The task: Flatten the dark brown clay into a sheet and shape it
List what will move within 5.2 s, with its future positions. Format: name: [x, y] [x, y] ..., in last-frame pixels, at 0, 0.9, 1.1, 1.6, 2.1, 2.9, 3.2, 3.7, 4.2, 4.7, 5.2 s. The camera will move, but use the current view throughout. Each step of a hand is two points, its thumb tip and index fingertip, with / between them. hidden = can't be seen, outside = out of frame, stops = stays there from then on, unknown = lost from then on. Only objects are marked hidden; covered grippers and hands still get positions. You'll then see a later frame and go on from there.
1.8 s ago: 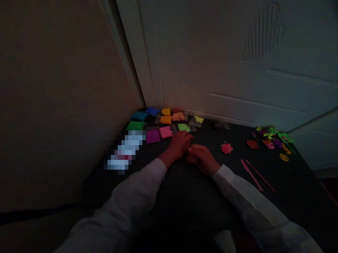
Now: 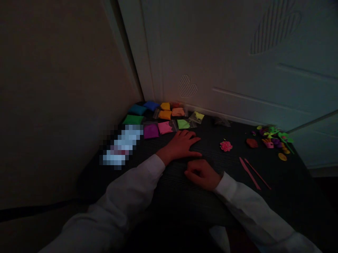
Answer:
left hand: [201, 155]/[201, 139] [200, 155]/[201, 139] [201, 154]/[201, 139] [200, 154]/[201, 139] [199, 153]/[201, 139] [194, 146]/[201, 139] [196, 145]/[200, 140] [196, 146]/[200, 140] [196, 146]/[200, 140] [194, 145]/[200, 140] [193, 148]/[201, 140]
right hand: [187, 171]/[195, 177] [207, 158]/[196, 167] [209, 157]/[197, 167] [213, 154]/[200, 165] [201, 157]/[191, 167] [192, 154]/[186, 163] [189, 151]/[182, 160] [187, 153]/[181, 164] [187, 150]/[183, 163] [201, 145]/[187, 157] [196, 153]/[186, 163]

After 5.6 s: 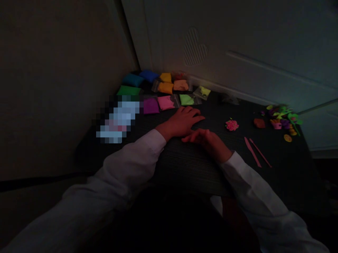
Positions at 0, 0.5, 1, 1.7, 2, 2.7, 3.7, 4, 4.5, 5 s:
dark brown clay: hidden hidden [189, 141] [192, 143] [192, 143] [191, 136] [202, 117] [207, 116] [209, 133] [207, 139]
left hand: [196, 128]/[205, 118] [198, 130]/[205, 119] [204, 137]/[206, 118] [203, 138]/[205, 118] [203, 138]/[206, 118] [201, 114]/[202, 114] [199, 110]/[200, 108] [203, 116]/[205, 111] [209, 130]/[208, 130] [205, 125]/[198, 135]
right hand: [206, 130]/[193, 142] [202, 135]/[192, 146] [197, 147]/[188, 153] [207, 147]/[199, 156] [205, 150]/[199, 158] [197, 148]/[199, 137] [209, 130]/[206, 128] [211, 127]/[208, 126] [218, 123]/[214, 126] [215, 126]/[212, 127]

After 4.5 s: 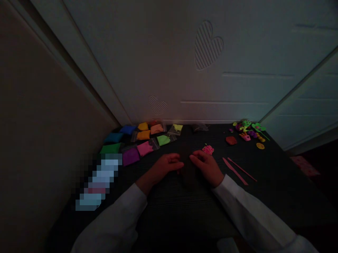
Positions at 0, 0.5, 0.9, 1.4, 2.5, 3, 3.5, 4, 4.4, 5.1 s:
dark brown clay: [187, 167] [187, 174] [187, 177] [188, 182] [185, 180] [187, 184] stops
left hand: [185, 165]/[187, 164] [181, 161]/[180, 172] [178, 158]/[179, 155] [175, 178]/[182, 168] [173, 172]/[178, 165] [174, 179]/[180, 174] [175, 181]/[183, 174] [176, 182]/[184, 175] [178, 184]/[185, 177] [178, 185]/[185, 178]
right hand: [190, 157]/[190, 159] [188, 161]/[189, 160] [194, 152]/[189, 145] [194, 147]/[180, 143] [197, 144]/[179, 145] [192, 148]/[173, 149] [191, 147]/[174, 149] [194, 145]/[176, 149] [198, 148]/[180, 149] [200, 152]/[182, 151]

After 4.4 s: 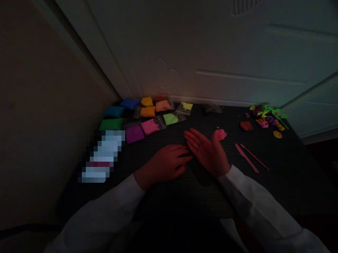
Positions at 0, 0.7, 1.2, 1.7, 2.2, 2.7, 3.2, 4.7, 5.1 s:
dark brown clay: [198, 168] [199, 168] [199, 164] [199, 164] [198, 165] [197, 163] [199, 162] [188, 163] [187, 164]
left hand: [186, 165]/[193, 159] [186, 167]/[194, 161] [195, 191]/[204, 179] [196, 194]/[205, 181] [196, 195]/[206, 183] [194, 193]/[205, 179] [194, 192]/[203, 176] [179, 160]/[183, 155] [174, 155]/[179, 150]
right hand: [214, 131]/[191, 130] [216, 135]/[194, 132] [227, 155]/[200, 146] [234, 155]/[206, 147] [223, 163]/[200, 149] [237, 147]/[208, 142] [223, 147]/[199, 142] [196, 148]/[182, 137] [208, 142]/[184, 135]

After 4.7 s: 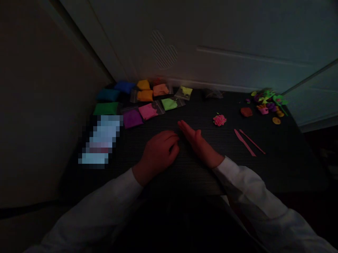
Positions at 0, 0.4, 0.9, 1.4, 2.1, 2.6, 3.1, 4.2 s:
dark brown clay: [187, 146] [185, 147] [176, 147] [192, 152] [194, 152] [194, 152] [193, 150] [196, 150]
left hand: [177, 144]/[181, 139] [173, 139]/[177, 135] [167, 137]/[171, 134] [174, 141]/[181, 135] [182, 156]/[192, 149] [181, 152]/[188, 143] [180, 151]/[188, 143] [185, 158]/[192, 144]
right hand: [195, 131]/[180, 122] [207, 124]/[182, 118] [176, 152]/[171, 129] [219, 116]/[192, 113] [209, 114]/[185, 117] [210, 112]/[186, 115] [210, 110]/[188, 115] [211, 109]/[191, 113]

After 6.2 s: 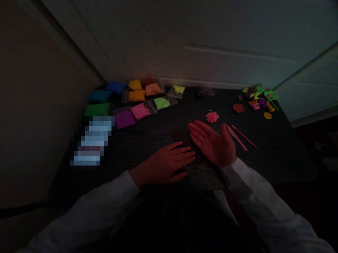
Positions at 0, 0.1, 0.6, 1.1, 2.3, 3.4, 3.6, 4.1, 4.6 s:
dark brown clay: [188, 144] [186, 143] [188, 145] [188, 147] [189, 147] [169, 139] [168, 135] [176, 135] [175, 137]
left hand: [186, 175]/[198, 160] [187, 176]/[198, 162] [187, 177]/[198, 163] [182, 157]/[186, 141] [181, 137]/[178, 128] [154, 139]/[150, 127] [155, 130]/[152, 119] [174, 129]/[174, 124] [168, 130]/[158, 114]
right hand: [222, 122]/[198, 122] [215, 125]/[192, 125] [211, 124]/[190, 125] [197, 111]/[178, 114] [220, 101]/[204, 100] [184, 128]/[178, 124] [180, 137]/[178, 133] [181, 132]/[177, 126] [184, 122]/[181, 121]

